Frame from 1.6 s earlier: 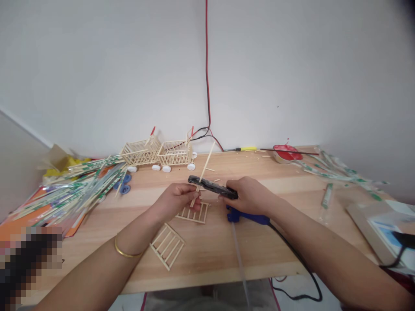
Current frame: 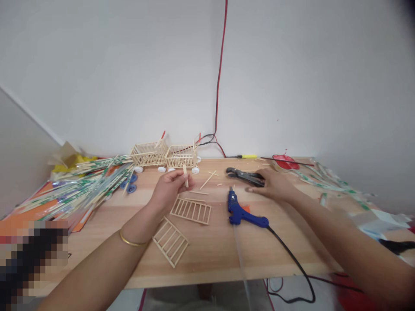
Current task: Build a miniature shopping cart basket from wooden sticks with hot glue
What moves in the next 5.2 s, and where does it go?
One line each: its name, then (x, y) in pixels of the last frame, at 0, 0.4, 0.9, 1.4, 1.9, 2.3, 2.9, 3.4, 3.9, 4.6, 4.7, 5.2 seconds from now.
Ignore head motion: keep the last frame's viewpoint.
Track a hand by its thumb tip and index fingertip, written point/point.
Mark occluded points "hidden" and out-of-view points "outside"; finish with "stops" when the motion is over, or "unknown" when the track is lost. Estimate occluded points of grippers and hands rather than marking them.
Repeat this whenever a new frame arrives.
short wooden stick: (186, 176) (183, 174) (182, 175) (188, 179) (191, 180) (190, 180) (199, 185) (200, 186) (200, 188) (198, 188) (197, 187) (180, 180)
thin wooden stick offcut: (198, 193) (198, 193) (198, 193) (216, 179) stops
thin wooden stick offcut: hidden hidden hidden (217, 163) (215, 161) (220, 170) stops
left hand: (191, 175)/(189, 177) (187, 173)/(185, 174) (187, 175)/(184, 174) (193, 179)/(192, 177) (194, 182)/(194, 185) (194, 182)/(193, 184) (202, 190)/(200, 190) (196, 186)/(198, 185) (201, 189)/(203, 188) (199, 189)/(200, 189) (198, 187)/(197, 187) (185, 175)/(181, 168)
right hand: (247, 189)/(253, 178) (231, 184)/(229, 181) (209, 190)/(208, 191) (225, 175)/(224, 178) (222, 163)/(218, 162) (222, 167)/(224, 168) (198, 188)/(198, 187) (204, 188)/(208, 192) (202, 191)/(203, 196) (200, 192)/(201, 197) (200, 192)/(200, 195) (197, 226)/(193, 206)

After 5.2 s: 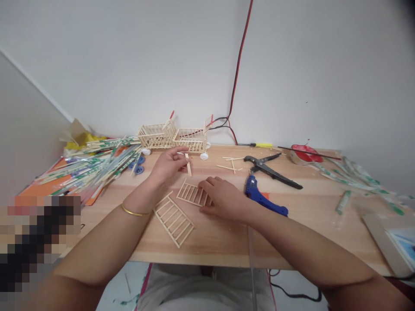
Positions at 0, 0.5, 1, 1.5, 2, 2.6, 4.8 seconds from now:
blue hot glue gun: (257, 195) (257, 195) (257, 195) (257, 195) (258, 196) (265, 170) hidden
ladder-shaped wooden stick panel: (195, 194) (205, 191) stops
short wooden stick: (188, 164) (186, 166) (185, 166) (205, 176) (196, 162) stops
left hand: (193, 159)/(189, 152) (184, 164)/(186, 160) (184, 163)/(183, 163) (209, 172)/(206, 168) (199, 159)/(195, 164) (198, 157)/(193, 161) (194, 159)/(193, 161)
right hand: (203, 211)/(200, 191) (210, 203)/(212, 186) (213, 188)/(214, 174) (209, 181)/(210, 185) (260, 202)/(256, 188) (255, 174)/(245, 181) unknown

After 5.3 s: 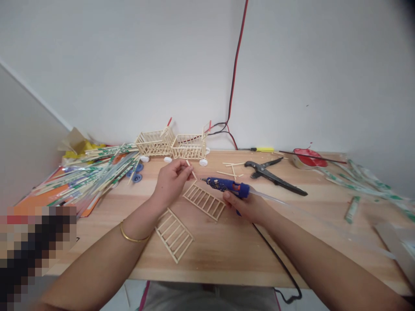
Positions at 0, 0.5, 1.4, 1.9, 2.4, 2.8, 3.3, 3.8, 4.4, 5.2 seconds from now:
blue hot glue gun: hidden (228, 178) (229, 179) (232, 177) (233, 177) (235, 175) (234, 176) (234, 176) (236, 173) (221, 178)
short wooden stick: (192, 170) (188, 169) (188, 168) (189, 168) (187, 168) (198, 174) hidden hidden hidden (217, 206)
left hand: (192, 167)/(190, 172) (189, 167)/(186, 172) (189, 163)/(185, 167) (187, 167)/(187, 166) (185, 164)/(184, 166) (204, 179)/(207, 182) (224, 219)/(231, 217) (224, 216)/(231, 214) (217, 201)/(225, 199) (234, 207)/(237, 226)

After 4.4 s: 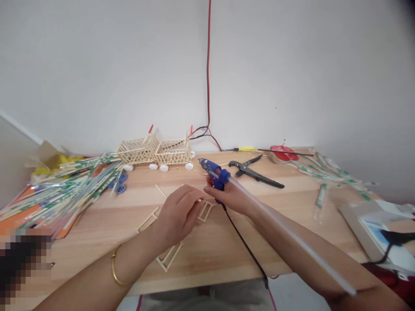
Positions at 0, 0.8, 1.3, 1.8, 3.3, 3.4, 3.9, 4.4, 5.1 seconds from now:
blue hot glue gun: (216, 175) (204, 180) (212, 174) (215, 174) (211, 186) (211, 184) (217, 175) (210, 181) (211, 181)
short wooden stick: hidden (199, 209) (187, 193) (176, 182) (178, 183) (172, 179) (141, 161) (172, 180) (158, 169)
left hand: (201, 204)/(208, 201) (215, 208)/(219, 225) (198, 190)/(207, 201) (188, 179)/(188, 181) (186, 182)/(188, 185) (181, 178)/(183, 182) (150, 158)/(153, 167) (183, 178)/(188, 176) (169, 169)/(168, 175)
right hand: (204, 188)/(207, 181) (205, 189)/(204, 186) (205, 185)/(203, 183) (219, 171)/(207, 180) (221, 174)/(202, 194) (223, 168)/(203, 192) (225, 161)/(208, 178) (217, 177)/(203, 188) (213, 182)/(206, 194)

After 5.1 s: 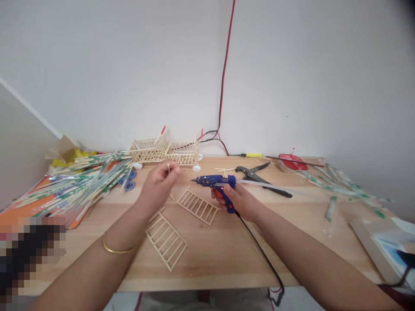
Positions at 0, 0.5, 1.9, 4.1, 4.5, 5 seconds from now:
blue hot glue gun: (220, 184) (219, 187) (218, 189) (230, 177) (225, 176) (225, 176)
short wooden stick: (169, 168) (190, 192) (191, 186) hidden (162, 162) (168, 170)
left hand: (179, 169)/(179, 176) (200, 188)/(203, 184) (198, 187)/(199, 190) unknown
right hand: (223, 185)/(214, 196) (220, 189)/(213, 202) (221, 188)/(212, 199) (233, 164)/(226, 179) (234, 165)/(219, 178) (233, 167)/(218, 180)

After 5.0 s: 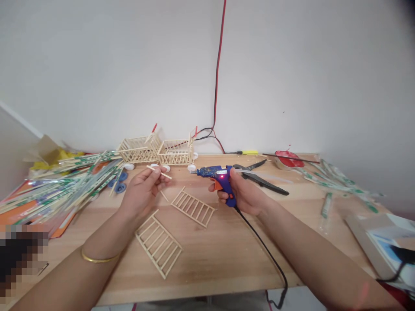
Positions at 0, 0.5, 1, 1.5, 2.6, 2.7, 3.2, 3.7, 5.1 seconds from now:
blue hot glue gun: (221, 176) (223, 175) (221, 175) (219, 179) (216, 185) (216, 185) (220, 188) stops
short wooden stick: (160, 172) (162, 174) (167, 176) (165, 176) (168, 179) (169, 180) (171, 182) stops
left hand: (162, 169)/(165, 171) (165, 172)/(167, 173) (169, 175)/(169, 175) (169, 173)/(168, 176) (173, 180)/(170, 181) (174, 181)/(171, 182) (175, 183)/(174, 183) stops
right hand: (229, 167)/(214, 180) (232, 163)/(218, 179) (230, 167)/(216, 181) (233, 167)/(211, 182) (223, 187)/(213, 200) (222, 187)/(213, 199) (225, 188)/(217, 205) (227, 188)/(218, 204) (223, 188)/(224, 210)

